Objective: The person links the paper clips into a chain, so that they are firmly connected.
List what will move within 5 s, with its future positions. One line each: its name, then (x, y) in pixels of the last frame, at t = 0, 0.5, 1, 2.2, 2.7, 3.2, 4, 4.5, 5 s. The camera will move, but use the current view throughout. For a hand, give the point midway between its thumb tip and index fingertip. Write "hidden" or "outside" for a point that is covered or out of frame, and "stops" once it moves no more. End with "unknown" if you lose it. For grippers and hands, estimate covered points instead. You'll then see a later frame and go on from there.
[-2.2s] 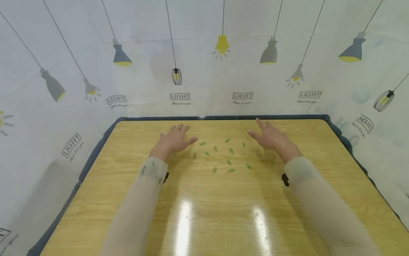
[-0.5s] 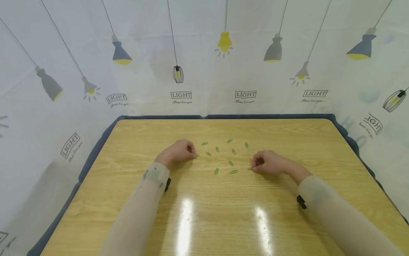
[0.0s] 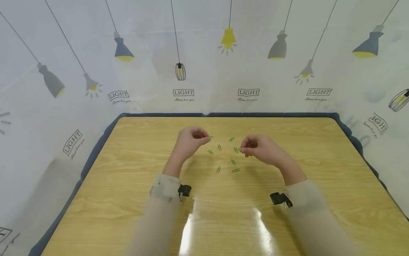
green paper clip: (211, 137) (209, 156) (220, 159) (223, 158) (224, 157) (223, 154) hidden hidden hidden
green paper clip: (238, 149) (232, 163) (229, 159) (228, 155) (225, 153) (225, 152) (222, 148) stops
left hand: (210, 138) (206, 157) (217, 157) (224, 156) (225, 154) (224, 152) (218, 146) stops
right hand: (240, 150) (233, 163) (231, 158) (231, 154) (227, 152) (227, 151) (237, 163) (237, 168) (236, 163)

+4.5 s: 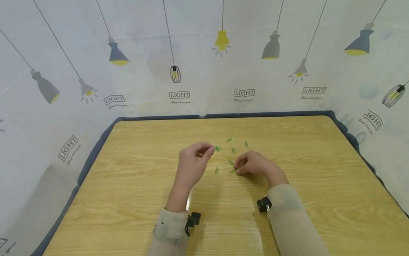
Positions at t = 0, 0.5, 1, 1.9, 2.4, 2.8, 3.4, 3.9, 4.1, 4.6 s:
green paper clip: (233, 171) (232, 166) (222, 147) (227, 147) (222, 146) (221, 146) stops
left hand: (215, 148) (214, 148) (216, 150) (217, 151) (223, 153) (222, 148) (216, 146) stops
right hand: (235, 169) (233, 164) (224, 147) (229, 147) (226, 146) (224, 146) (230, 154) (229, 161) (230, 162) (234, 162)

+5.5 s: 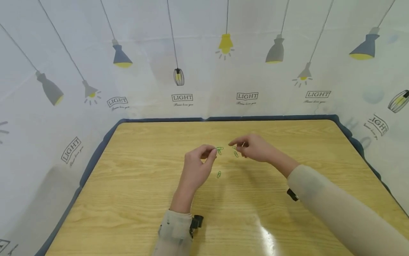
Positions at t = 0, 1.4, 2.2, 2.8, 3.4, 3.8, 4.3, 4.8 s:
green paper clip: (234, 148) (219, 149) (227, 150) (225, 145) (223, 148) (223, 147) (226, 148) (227, 148)
right hand: (232, 147) (222, 147) (230, 147) (229, 145) (227, 147) (234, 138) (248, 132) (251, 141)

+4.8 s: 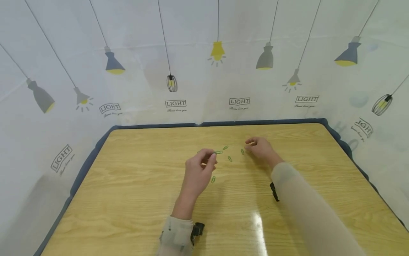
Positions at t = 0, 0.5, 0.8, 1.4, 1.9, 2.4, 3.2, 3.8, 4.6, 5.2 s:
green paper clip: (242, 151) (242, 153) (241, 153) (242, 153) (241, 153) (242, 154) (235, 139) (231, 156) (231, 152) (226, 152)
right hand: (244, 144) (241, 149) (240, 150) (240, 151) (241, 153) (241, 151) (234, 139) (230, 152) (234, 149) (228, 149)

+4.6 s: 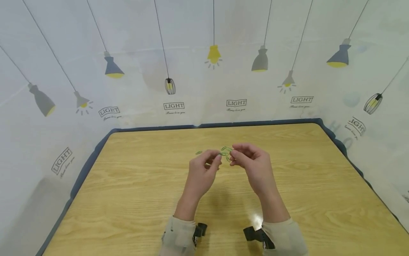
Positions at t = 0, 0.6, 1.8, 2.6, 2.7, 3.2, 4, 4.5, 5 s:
green paper clip: (228, 151) (224, 151) (223, 150) (218, 151) stops
left hand: (222, 155) (220, 153) (220, 154) (214, 152) stops
right hand: (231, 149) (226, 149) (225, 150) (224, 138) (224, 136) (226, 135) (226, 155) stops

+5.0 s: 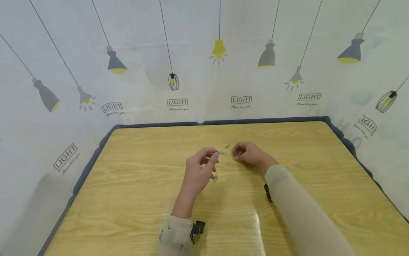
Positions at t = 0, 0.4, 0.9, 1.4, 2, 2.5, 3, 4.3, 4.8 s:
green paper clip: (234, 158) (234, 158) (233, 159) (232, 153) (231, 157) (228, 152) (225, 153) (229, 152) (231, 149)

